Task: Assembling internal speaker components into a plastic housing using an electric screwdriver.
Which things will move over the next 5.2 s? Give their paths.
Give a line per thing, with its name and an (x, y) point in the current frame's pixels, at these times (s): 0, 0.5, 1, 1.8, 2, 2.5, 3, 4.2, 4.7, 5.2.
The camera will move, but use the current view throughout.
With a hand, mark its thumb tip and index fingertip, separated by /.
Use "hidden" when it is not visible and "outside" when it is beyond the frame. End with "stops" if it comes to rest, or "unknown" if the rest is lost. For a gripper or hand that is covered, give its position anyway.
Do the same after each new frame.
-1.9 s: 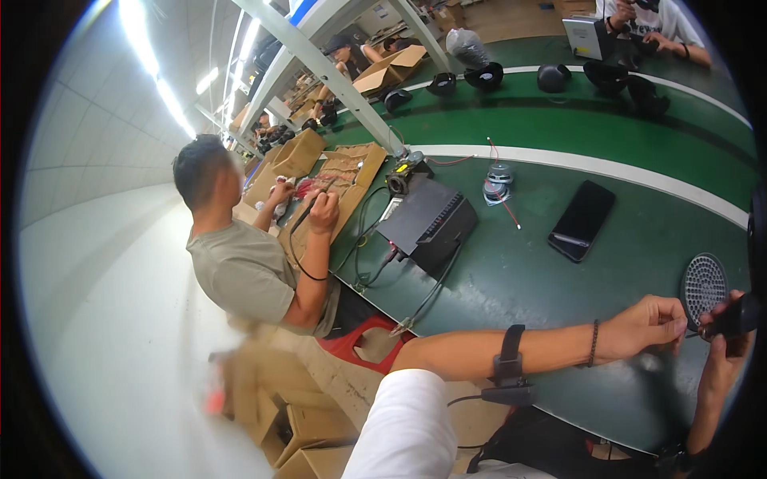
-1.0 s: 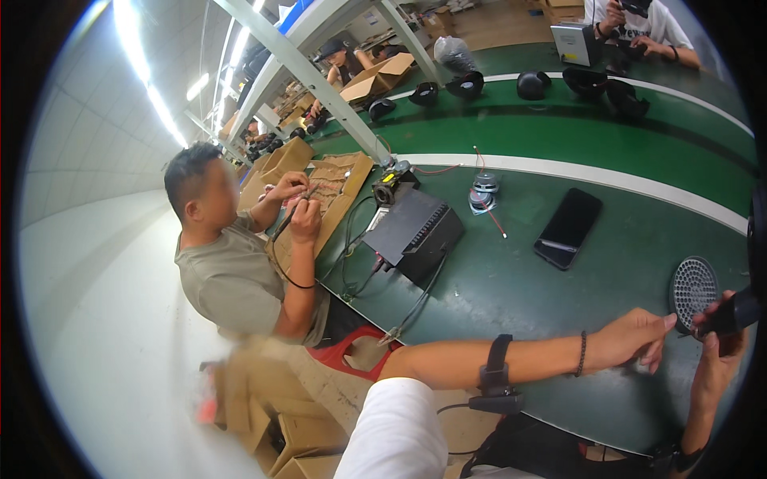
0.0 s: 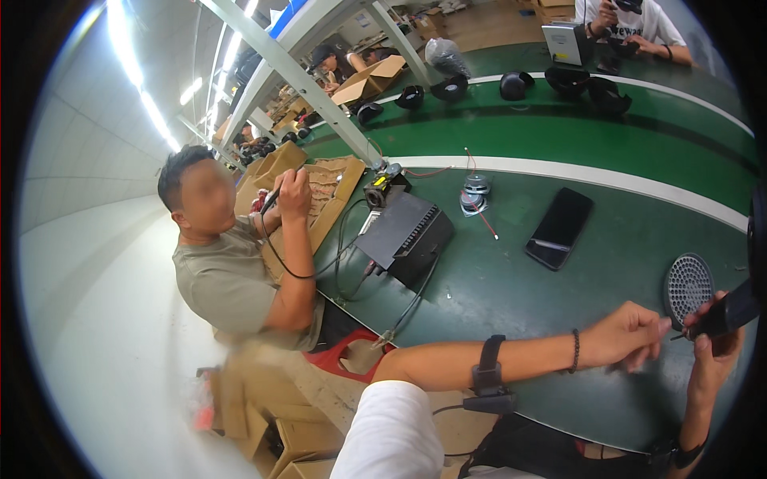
left hand: (662, 343)/(652, 353) (663, 338)/(657, 344) (662, 328)/(655, 346) (661, 330)/(653, 344) (665, 339)/(660, 346) (654, 345)/(646, 350) (662, 350)/(658, 347) (644, 347)/(637, 346) (670, 324)/(665, 329) (636, 338)/(642, 334)
right hand: (698, 340)/(718, 294) (687, 341)/(712, 296) (687, 339)/(711, 294) (701, 326)/(722, 287) (691, 331)/(714, 291) (698, 323)/(726, 287) (677, 338)/(710, 293) (705, 314)/(735, 270) unknown

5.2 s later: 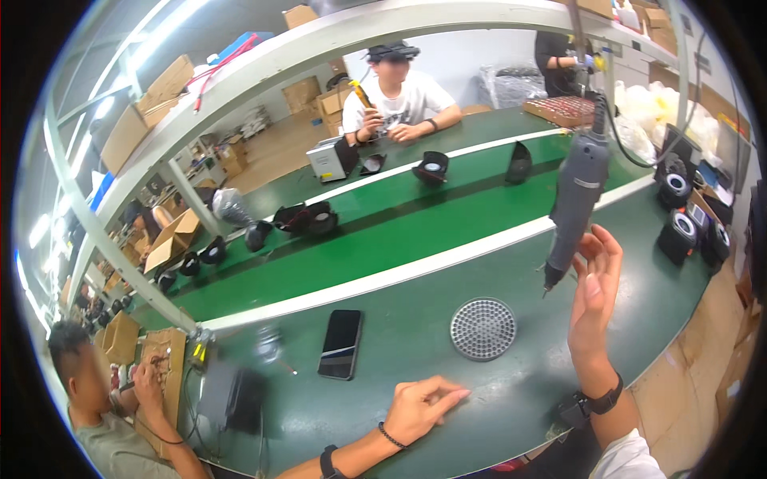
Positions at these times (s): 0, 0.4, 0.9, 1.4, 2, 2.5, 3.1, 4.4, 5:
gray electric screwdriver: (576, 201) (568, 201) (566, 245) (587, 234) (558, 210) (569, 210) (578, 209) (586, 200) (563, 218)
black plastic speaker housing: (431, 168) (431, 168) (431, 168) (431, 160) (389, 189) (351, 206) stops
left hand: (450, 388)/(456, 380) (437, 361)/(438, 340) (407, 179)/(390, 187) (412, 190)/(402, 176) (396, 205)/(382, 210) (416, 299)/(416, 287) (428, 308)/(431, 296) stops
right hand: (583, 275)/(598, 224) (627, 235)/(607, 213) (537, 300)/(556, 252) (552, 282)/(572, 250) (550, 268)/(561, 231) (552, 282)/(562, 234) (521, 308)/(529, 259) (534, 273)/(531, 284) (518, 297)/(510, 296)

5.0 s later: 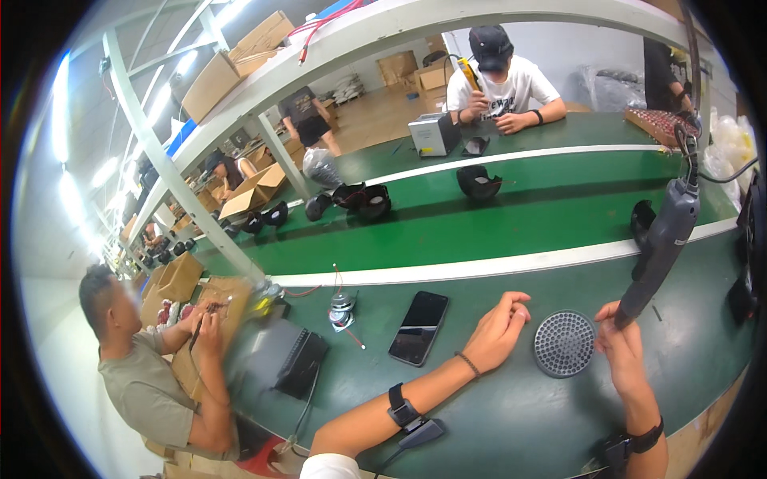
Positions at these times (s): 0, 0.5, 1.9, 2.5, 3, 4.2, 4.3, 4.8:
gray electric screwdriver: (664, 248) (680, 243) (665, 270) (663, 276) (671, 256) (638, 236) (633, 228) (661, 192)
black plastic speaker housing: (644, 223) (644, 223) (644, 223) (644, 223) (644, 223) (644, 223) (644, 223) (631, 207)
right hand: (607, 320)/(600, 317) (608, 322)/(600, 321) (620, 312)/(606, 315) (604, 328)/(601, 335) (599, 331)/(599, 346) (582, 332)/(569, 340) (585, 331)/(572, 334) (626, 297)/(642, 255)

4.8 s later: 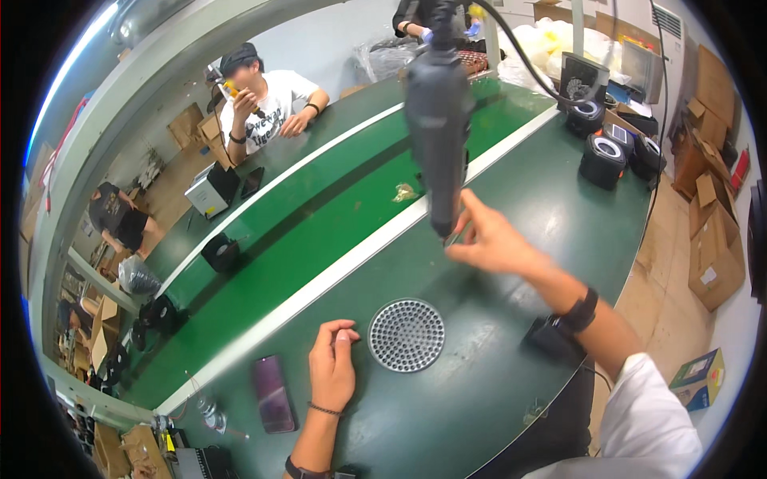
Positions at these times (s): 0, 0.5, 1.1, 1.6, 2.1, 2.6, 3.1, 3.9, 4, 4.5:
gray electric screwdriver: (437, 132) (476, 130) (476, 130) (502, 182) (495, 170) (485, 153) (528, 158) (489, 179) stops
black plastic speaker housing: (426, 163) (399, 158) (343, 203) stops
left hand: (342, 333)/(350, 326) (345, 331)/(353, 329) (352, 328)/(360, 323) (354, 332)/(361, 327) (347, 327)/(356, 324) (350, 329)/(357, 327) (355, 333)/(361, 327) (166, 294)/(165, 298) (211, 292)/(198, 288) (328, 373)/(328, 358)
right hand: (451, 252)/(446, 203) (414, 191)/(412, 173) (497, 231)/(464, 224) (485, 359)/(447, 323) (479, 331)/(443, 286) (467, 320)/(446, 278) (471, 320)/(474, 283) (462, 319)/(463, 288) (468, 305)/(466, 273) (473, 315)/(460, 275)

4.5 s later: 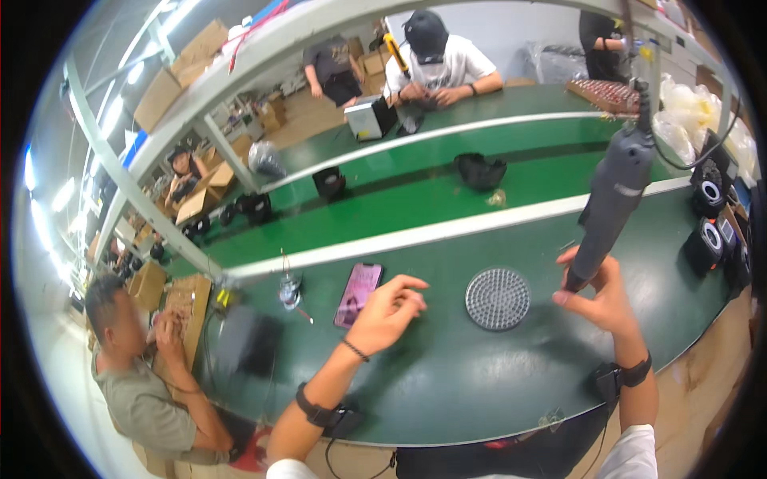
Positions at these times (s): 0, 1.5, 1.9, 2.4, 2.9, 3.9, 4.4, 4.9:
gray electric screwdriver: (612, 201) (591, 185) (581, 175) (583, 182) stops
clear plastic bag of black parts: (266, 159) (266, 159) (266, 159) (266, 159) (266, 159) hidden hidden (243, 173)
left hand: (418, 298)/(423, 288) (436, 315)/(442, 310) (426, 317)/(433, 312) (421, 305)/(430, 300) (266, 193)/(262, 195) (283, 236)/(274, 231) (251, 201)/(242, 194) (220, 172)/(213, 177)
right hand: (555, 303)/(560, 267) (546, 294)/(550, 278) (538, 297)/(538, 269) (546, 344)/(565, 333) (449, 427)/(444, 375) unknown

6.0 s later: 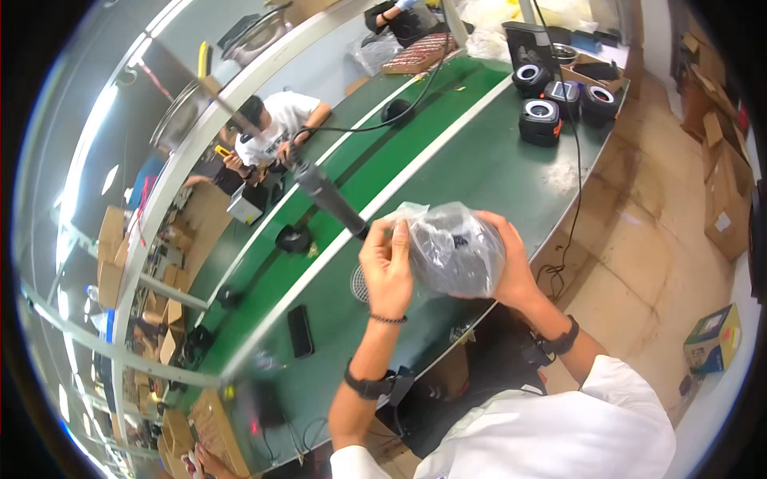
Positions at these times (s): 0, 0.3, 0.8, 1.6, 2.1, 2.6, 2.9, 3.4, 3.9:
clear plastic bag of black parts: (453, 250) (459, 235) (453, 235) (473, 237) stops
left hand: (404, 230)/(410, 225) (440, 236)/(421, 214) (445, 241)/(430, 226) (461, 226)/(464, 214) (465, 240)/(471, 206) (468, 237)/(482, 221) (468, 226)/(480, 215) (477, 244)/(476, 207) (478, 219)/(480, 207)
right hand: (456, 281)/(476, 218) (455, 263)/(477, 211) (476, 222)/(470, 201) (496, 229)/(481, 207) (505, 224)/(482, 204) stops

